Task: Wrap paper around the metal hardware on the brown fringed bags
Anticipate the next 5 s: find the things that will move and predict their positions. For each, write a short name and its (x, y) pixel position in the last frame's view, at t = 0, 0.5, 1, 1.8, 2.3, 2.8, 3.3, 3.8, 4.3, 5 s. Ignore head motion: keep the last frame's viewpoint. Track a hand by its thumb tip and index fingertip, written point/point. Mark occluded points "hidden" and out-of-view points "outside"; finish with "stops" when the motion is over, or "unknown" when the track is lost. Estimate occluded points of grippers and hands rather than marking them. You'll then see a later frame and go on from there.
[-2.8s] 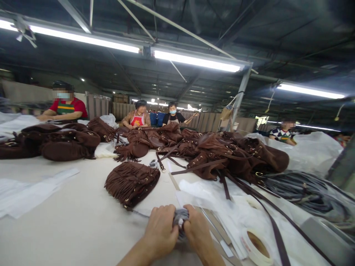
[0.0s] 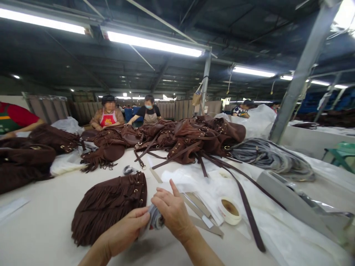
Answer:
coiled strap in grey wrapping: (155, 217) (149, 225) (131, 226) (112, 225) (115, 225) (116, 227) (126, 229) (131, 231) (127, 231) (121, 220)
brown and white cardboard strip: hidden hidden hidden hidden hidden (146, 230) (142, 237) (148, 240) (141, 246) (133, 235)
left hand: (156, 214)/(162, 221) (146, 220)/(153, 221) (122, 225)/(132, 218) (104, 223)/(118, 219) (109, 223)/(123, 218) (110, 224)/(123, 221) (124, 232)/(128, 237) (130, 238)/(135, 237) (123, 235)/(131, 234) (113, 222)/(120, 214)
right hand: (158, 203)/(151, 204) (151, 219)/(142, 208) (171, 205)/(162, 204) (168, 214)/(164, 215) (167, 209)/(164, 213) (151, 231)/(156, 231) (143, 236)/(148, 242) (147, 244)/(150, 246) (146, 250)/(148, 254) (139, 243)/(141, 243)

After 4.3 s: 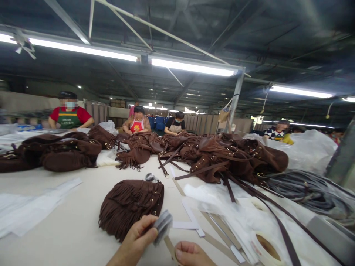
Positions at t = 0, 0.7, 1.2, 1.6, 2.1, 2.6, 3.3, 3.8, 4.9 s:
coiled strap in grey wrapping: (163, 227) (157, 216) (163, 224) (166, 231) (166, 234) (164, 236) (168, 242) (169, 238) (171, 250)
brown and white cardboard strip: (170, 248) (165, 233) (172, 236) (170, 240) (169, 246) (170, 249) (170, 242) (169, 247) (171, 265)
left hand: (161, 229)/(164, 231) (154, 215)/(155, 210) (160, 223)/(163, 220) (164, 233)/(166, 235) (161, 236)/(155, 206) (162, 240)/(165, 237) (165, 253)/(166, 254) (168, 254)/(171, 260) outside
right hand: (176, 252)/(175, 259) (169, 243)/(172, 244) (174, 238)/(176, 241) (165, 230)/(166, 238) (164, 246)/(164, 239) outside/(170, 243) (170, 246)/(174, 240) (172, 243)/(168, 253) (176, 264)/outside

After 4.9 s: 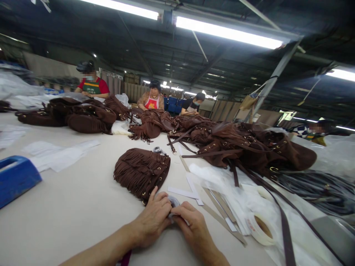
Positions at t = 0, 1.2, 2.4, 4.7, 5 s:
coiled strap in grey wrapping: (172, 206) (173, 206) (173, 208) (186, 191) (183, 194)
brown and white cardboard strip: (171, 216) (172, 211) (172, 215) (183, 194) (180, 199)
left hand: (170, 219)/(174, 219) (168, 215)/(173, 218) (172, 217)/(171, 222) (190, 198)/(185, 199) (186, 200)/(181, 204)
right hand: (176, 216)/(170, 218) (176, 213)/(174, 212) (177, 223)/(170, 228) outside (197, 213)/(198, 222)

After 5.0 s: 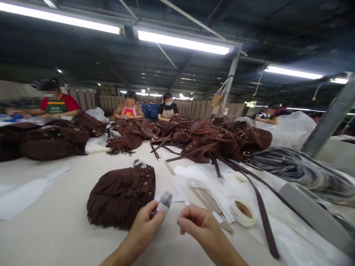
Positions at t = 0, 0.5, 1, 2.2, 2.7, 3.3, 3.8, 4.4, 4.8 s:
coiled strap in grey wrapping: (164, 203) (161, 206) (159, 205) (166, 217) (165, 220) (164, 226) (163, 220) (176, 216) outside
brown and white cardboard strip: (162, 209) (165, 211) (165, 209) (168, 219) (170, 222) (173, 226) (172, 226) (177, 221) (10, 236)
left hand: (167, 209)/(165, 215) (164, 212)/(165, 216) (165, 211)/(166, 215) (169, 217)/(173, 224) (170, 224)/(175, 225) (169, 232)/(173, 231) (167, 232)/(165, 224) (167, 238)/(178, 220) (136, 237)/(145, 248)
right hand: (176, 220)/(179, 229) (167, 218)/(171, 227) (167, 212)/(175, 220) (165, 223)/(164, 221) (163, 225)/(167, 218) (172, 233)/(174, 229) (176, 223)/(173, 225) (181, 216)/(176, 220) unknown

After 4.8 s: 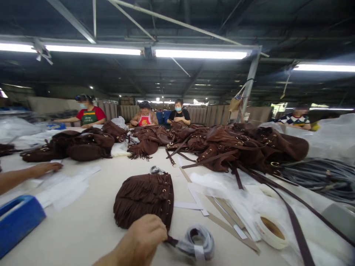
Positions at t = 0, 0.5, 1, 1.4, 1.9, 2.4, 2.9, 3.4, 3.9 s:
brown fringed bag: (144, 201) (141, 201) (139, 197) (138, 185) (137, 197) (140, 194) (142, 198) (142, 199) (146, 201)
left hand: (159, 233)/(167, 245) (160, 210)/(162, 198) (159, 199)/(153, 200) (144, 170)/(143, 174) (126, 216)/(129, 211) (124, 192)/(127, 190) (126, 214)/(127, 217) (126, 219)/(129, 221) (128, 221)/(128, 226)

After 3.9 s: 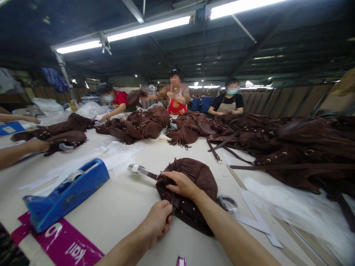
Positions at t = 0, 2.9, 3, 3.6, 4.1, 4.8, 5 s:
brown fringed bag: (187, 192) (187, 212) (186, 212) (187, 203) (187, 209) (190, 205) (189, 204)
left hand: (170, 207)/(171, 212) (180, 236)/(175, 244) (177, 235)/(173, 243) (177, 209)/(175, 220) (186, 240)/(169, 239) (183, 242)/(176, 241) (185, 243)/(174, 241)

